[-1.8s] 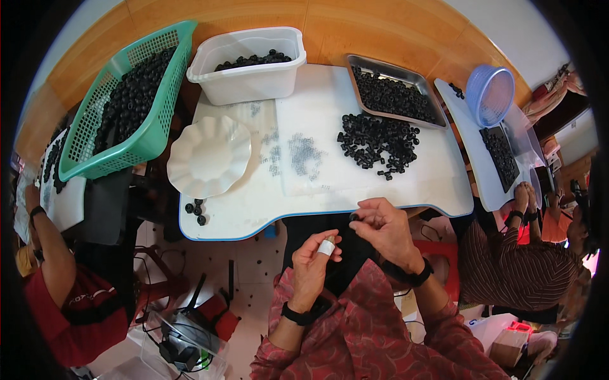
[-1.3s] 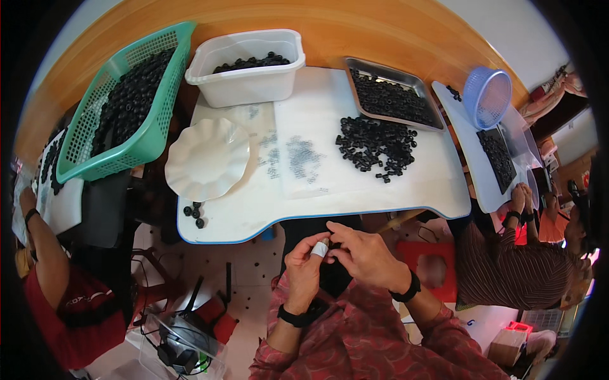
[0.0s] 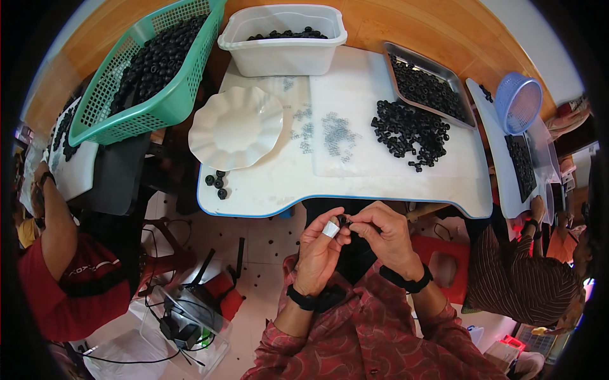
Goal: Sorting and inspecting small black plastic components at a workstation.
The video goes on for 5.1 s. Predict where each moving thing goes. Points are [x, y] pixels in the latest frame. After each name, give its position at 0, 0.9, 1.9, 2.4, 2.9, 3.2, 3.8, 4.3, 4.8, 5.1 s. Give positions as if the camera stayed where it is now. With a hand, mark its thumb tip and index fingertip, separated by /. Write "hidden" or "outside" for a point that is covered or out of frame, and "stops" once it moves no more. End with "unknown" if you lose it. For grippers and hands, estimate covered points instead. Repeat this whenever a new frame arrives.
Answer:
black round plastic cap: [342, 220] [352, 227] [350, 226] [354, 228] [353, 226] [350, 227] [354, 226] [355, 227] [351, 225] [350, 225]
small black plastic insert: hidden hidden hidden hidden [410, 164] [403, 173] [360, 221] stops
left hand: [335, 225]/[339, 209] [346, 229]/[351, 216] [341, 226]/[348, 215] [345, 228]/[351, 218] [346, 228]/[351, 217] [343, 228]/[349, 217] [346, 228]/[353, 217] [346, 228]/[354, 217] [343, 227]/[349, 214] [339, 226]/[347, 214]
right hand: [355, 225]/[355, 218] [359, 228]/[364, 226] [362, 234]/[357, 227] [373, 227]/[370, 223] [416, 167]/[415, 162] [409, 175]/[410, 169] [367, 223]/[363, 217] [366, 222]/[361, 212] [367, 222]/[362, 218] [365, 226]/[362, 221]

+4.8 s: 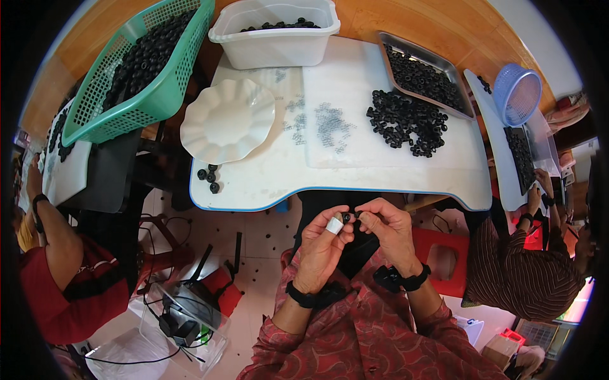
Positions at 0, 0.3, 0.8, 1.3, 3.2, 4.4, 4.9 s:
left hand: [338, 219]/[344, 207] [334, 219]/[342, 207] [338, 221]/[343, 207] [341, 223]/[345, 210] [344, 226]/[347, 212] [339, 187]/[349, 173] [344, 196]/[354, 177]
right hand: [363, 214]/[358, 210] [361, 218]/[357, 213] [358, 219]/[357, 214] [358, 221]/[360, 215] [359, 227]/[359, 220] [351, 184]/[352, 181] [369, 188]/[367, 178]

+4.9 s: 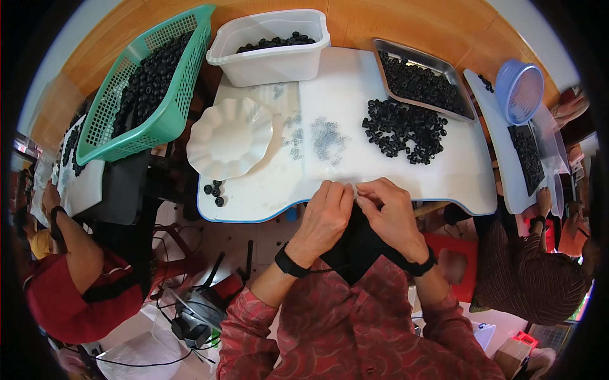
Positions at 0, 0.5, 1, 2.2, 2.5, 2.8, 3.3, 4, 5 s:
left hand: [341, 205]/[349, 187] [340, 203]/[352, 184] [338, 203]/[345, 185] [346, 204]/[351, 187] [344, 199]/[350, 183] [342, 201]/[349, 185] [345, 206]/[347, 191] [341, 203]/[343, 193] [327, 200]/[335, 186]
right hand: [364, 197]/[362, 187] [440, 222]/[426, 213] [452, 275]/[438, 267] [421, 329]/[403, 311] [195, 291]/[211, 263] [295, 347]/[295, 313] [351, 201]/[343, 185] [347, 191]/[341, 184] [363, 196]/[362, 183]

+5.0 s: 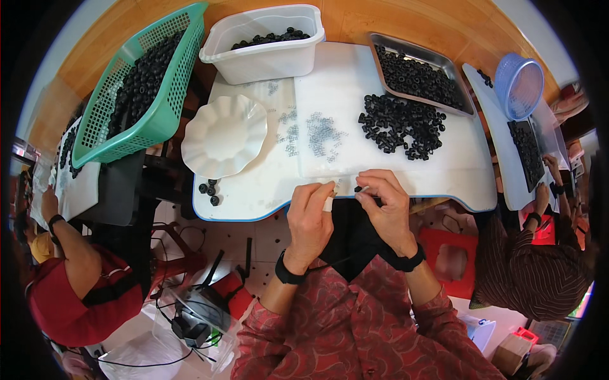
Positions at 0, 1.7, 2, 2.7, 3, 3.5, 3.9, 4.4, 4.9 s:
black round plastic cap: hidden [329, 215] [329, 214] [328, 214] [331, 216] [331, 219] [333, 221] [336, 221] [339, 224]
small black plastic insert: [358, 189] hidden hidden hidden hidden hidden hidden hidden [354, 225]
left hand: [325, 198]/[332, 184] [323, 218]/[329, 204] [322, 218]/[328, 204] [321, 216]/[325, 205] [326, 219]/[329, 206] [323, 221]/[330, 208] [327, 224]/[335, 211] [329, 226]/[335, 211] [333, 227]/[339, 214]
right hand: [361, 194]/[361, 181] [352, 184]/[345, 175] [354, 184]/[346, 177] [343, 215]/[340, 211] [343, 216]/[341, 212] [347, 218]/[345, 211] [346, 227]/[339, 223] [358, 227]/[350, 218] [359, 229]/[355, 219]

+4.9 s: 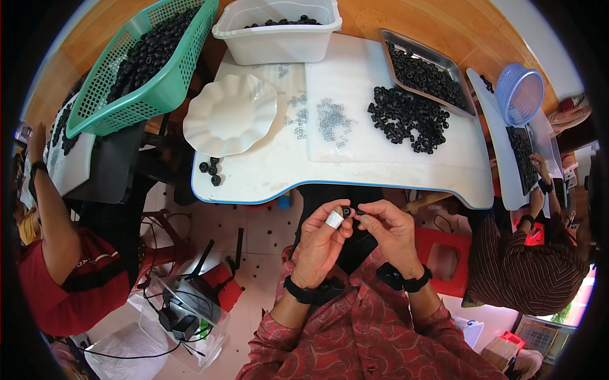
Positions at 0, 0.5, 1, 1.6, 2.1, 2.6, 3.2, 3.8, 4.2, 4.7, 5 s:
black round plastic cap: [345, 211] [347, 213] [348, 213] [350, 214] [350, 215] [354, 221] [357, 226] [360, 229] stops
left hand: [339, 214]/[345, 201] [339, 215]/[346, 203] [339, 214]/[346, 201] [343, 215]/[349, 203] [344, 218]/[347, 203] [347, 222]/[352, 210] [349, 224]/[352, 214] [351, 227]/[349, 212] [348, 227]/[344, 206] [352, 234]/[353, 211] [366, 256]/[360, 207]
right hand: [365, 217]/[361, 207] [365, 216]/[360, 207] [362, 217]/[360, 207] [359, 217]/[360, 207] [358, 217]/[361, 209] [361, 225]/[364, 216] [363, 234]/[369, 225] [362, 236]/[365, 218] [355, 247]/[348, 223] [356, 241]/[358, 221] [355, 242]/[358, 221]

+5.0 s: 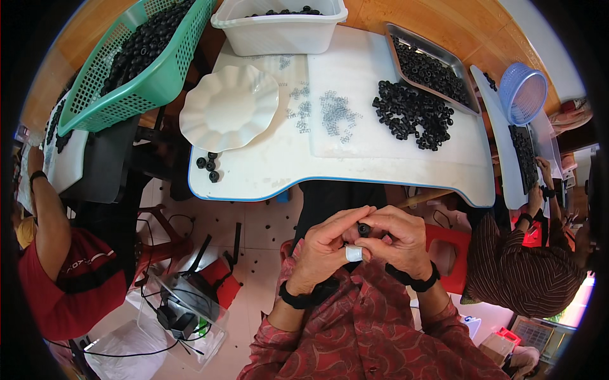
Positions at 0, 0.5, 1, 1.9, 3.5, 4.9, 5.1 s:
black round plastic cap: hidden hidden hidden hidden hidden [376, 174] [356, 171]
left hand: [371, 255]/[366, 204] [369, 246]/[364, 207] [353, 225]/[358, 205] [296, 11]/[302, 7] [351, 211]/[356, 205] stops
right hand: [360, 240]/[364, 219] [362, 232]/[363, 218] [364, 229]/[361, 211] [382, 230]/[386, 216] [447, 147]/[438, 122] [414, 172]/[415, 155] [411, 176]/[410, 162]

